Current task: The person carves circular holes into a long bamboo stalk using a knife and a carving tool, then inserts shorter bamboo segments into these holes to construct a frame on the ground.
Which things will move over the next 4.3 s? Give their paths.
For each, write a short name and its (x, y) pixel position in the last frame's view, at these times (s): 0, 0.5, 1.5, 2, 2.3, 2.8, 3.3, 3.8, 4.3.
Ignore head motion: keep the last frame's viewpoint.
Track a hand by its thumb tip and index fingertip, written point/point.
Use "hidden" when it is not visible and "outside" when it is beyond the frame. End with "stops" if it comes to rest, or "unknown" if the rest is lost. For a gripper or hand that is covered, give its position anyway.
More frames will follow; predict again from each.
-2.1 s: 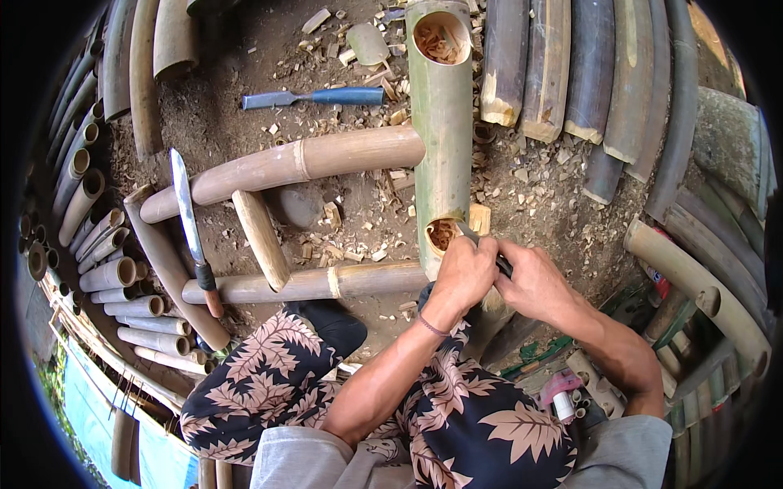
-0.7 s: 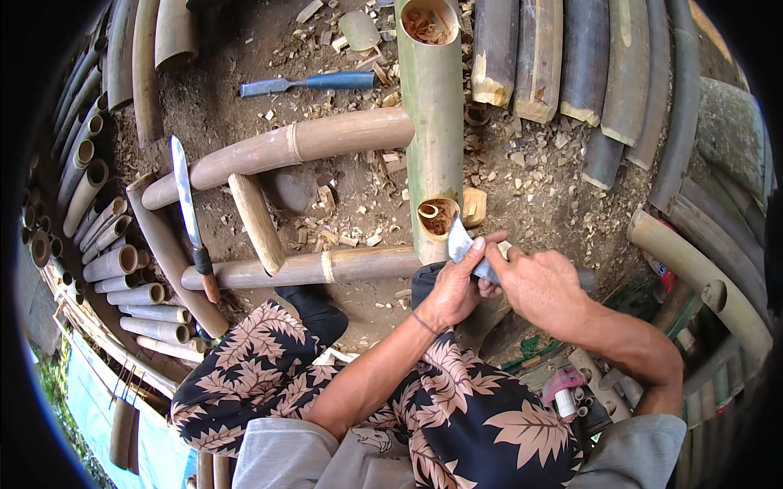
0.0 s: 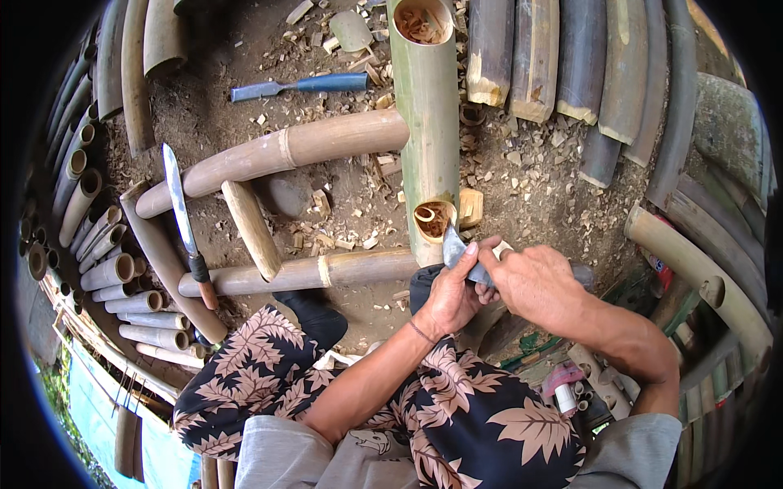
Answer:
curved carving knife with dark handle: (487, 271) (429, 279) (493, 230) (471, 269) (385, 268) (394, 276) (403, 285) (385, 284) (439, 289)
left hand: (473, 243)/(499, 242) (430, 243)/(415, 263) (440, 216)/(461, 219) (469, 342)/(456, 283) (384, 295)/(365, 281) (446, 220)/(436, 217) (379, 312)/(380, 288) (338, 292)/(342, 280) (397, 305)/(401, 284)
right hand: (501, 283)/(499, 257) (419, 291)/(428, 264) (471, 254)/(471, 235) (458, 267)/(454, 263) (386, 245)/(380, 271) (466, 216)/(447, 210) (412, 271)/(406, 273) (404, 263)/(382, 272) (455, 269)/(440, 269)

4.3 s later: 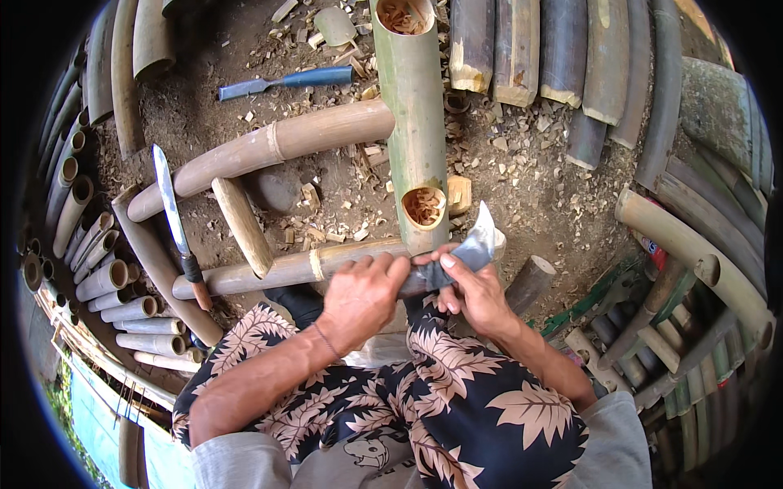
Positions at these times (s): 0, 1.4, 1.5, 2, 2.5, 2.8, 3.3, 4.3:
curved carving knife with dark handle: (433, 276) (397, 148) (408, 218) (487, 244) (455, 264) (427, 264) (477, 259) (418, 267)
left hand: (391, 294)/(395, 271) (414, 189)/(405, 182) (385, 232)/(367, 227) (465, 225)/(492, 245) (446, 246)/(452, 270) (421, 237)/(409, 257) (460, 235)/(481, 239) (416, 243)/(409, 256)
right hand: (449, 255)/(433, 256) (455, 195)/(428, 190) (436, 205)/(405, 208) (501, 260)/(494, 230) (451, 274)/(449, 264) (413, 272)/(422, 252) (496, 265)/(485, 245) (406, 275)/(413, 258)

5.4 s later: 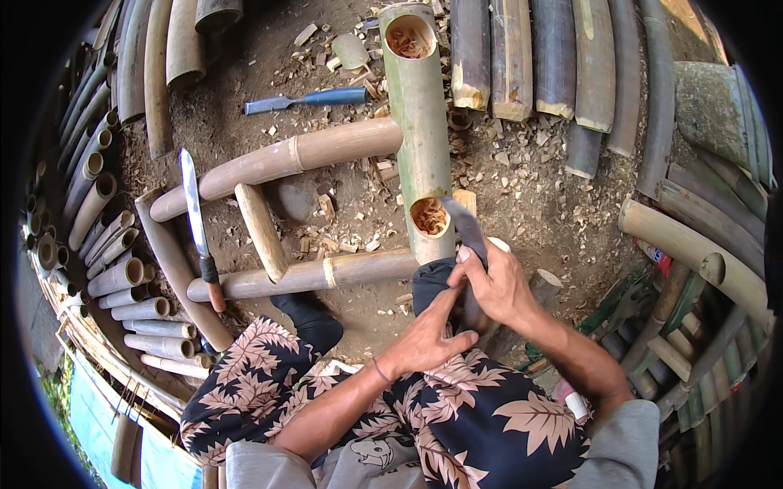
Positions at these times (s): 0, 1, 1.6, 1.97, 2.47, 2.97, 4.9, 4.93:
curved carving knife with dark handle: (475, 263) (440, 236) (441, 282) (389, 277) (398, 275) (452, 272) (492, 248) (491, 250)
left hand: (475, 337)/(461, 282) (401, 212)/(396, 213) (453, 316)/(441, 296) (343, 290)/(351, 270) (356, 292)/(366, 270) (457, 316)/(441, 294) (473, 236)/(491, 250) (473, 241)/(489, 256)
right hand: (463, 251)/(460, 258) (447, 215)/(423, 211) (438, 250)/(438, 266) (408, 260)/(389, 266) (418, 262)/(399, 261) (443, 257)/(441, 262) (508, 254)/(500, 245) (502, 261)/(495, 251)

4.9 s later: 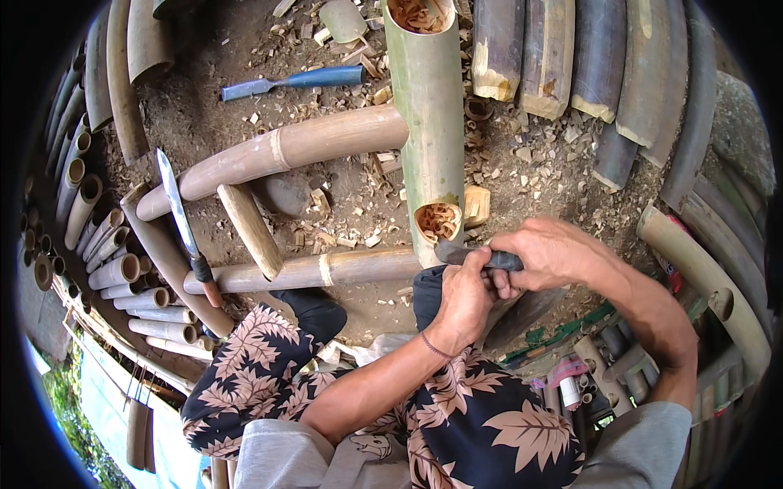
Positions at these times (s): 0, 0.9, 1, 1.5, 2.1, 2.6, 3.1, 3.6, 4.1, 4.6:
curved carving knife with dark handle: (500, 260) (495, 232) (496, 185) (531, 286) (533, 262) (554, 239) (508, 320) (457, 323) (473, 301) (489, 313)
left hand: (482, 247)/(498, 265) (473, 219)/(489, 245) (446, 213)/(473, 234) (517, 337)/(503, 292) (421, 245)/(393, 209) (449, 244)/(415, 200) (453, 258)/(420, 202) (456, 251)/(424, 203) (470, 236)/(419, 203) (454, 256)/(421, 204)
right hand: (511, 275)/(505, 261) (496, 236)/(496, 219) (482, 220)/(482, 211) (542, 268)/(516, 266) (522, 230)/(528, 220) (554, 203)/(554, 206) (488, 305)/(497, 301) (443, 335)/(439, 324) (461, 311)/(458, 304) (471, 324)/(469, 314)

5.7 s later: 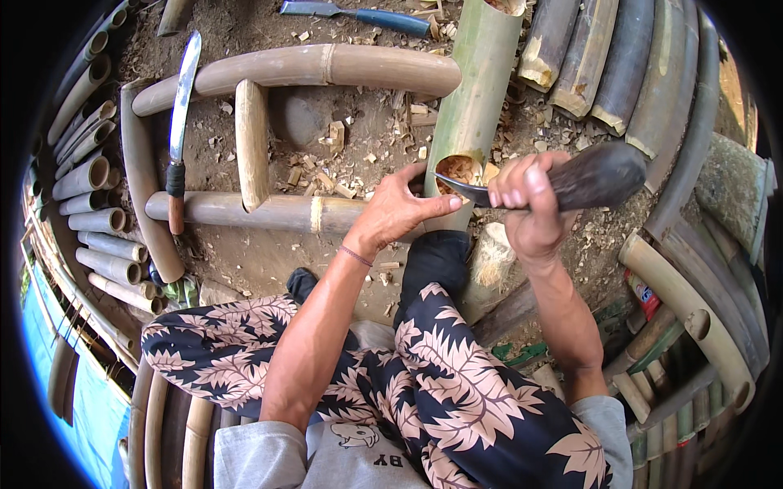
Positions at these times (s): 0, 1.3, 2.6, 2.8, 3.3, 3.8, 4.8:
curved carving knife with dark handle: (538, 189) (444, 255) (561, 189) (555, 194) stops
long gray-brown bamboo pole: (661, 73) (661, 73) (661, 73) hidden (731, 125) hidden hidden
left hand: (462, 200)/(428, 170) (451, 204)/(432, 171) (436, 189)/(415, 177) (430, 189)/(402, 180) (526, 172)/(501, 138) (663, 322)/(655, 257) unknown
right hand: (514, 180)/(523, 174) (430, 278)/(432, 266) (556, 198)/(585, 183) (606, 135)/(648, 147) (512, 337)/(546, 295) (456, 362)/(493, 358) unknown

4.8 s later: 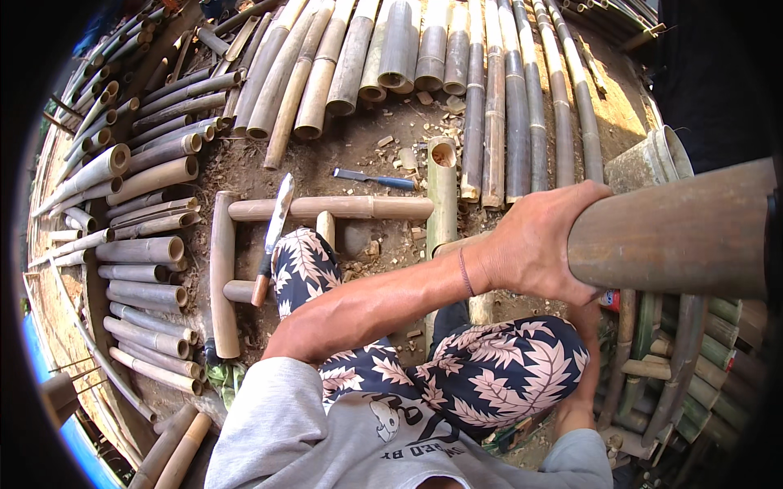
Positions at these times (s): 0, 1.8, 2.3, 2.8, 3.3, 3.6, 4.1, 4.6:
long gray-brown bamboo pole: (673, 232) (690, 240) (383, 78) (428, 266) (408, 157) (490, 167) (518, 167) (529, 130)
left hand: (581, 282)/(599, 192) (520, 290)/(543, 227) (515, 293)/(523, 194) (481, 322)/(505, 241) (566, 240)/(540, 155) (521, 271)/(507, 264) (528, 212)/(504, 208) (390, 267)/(389, 266)

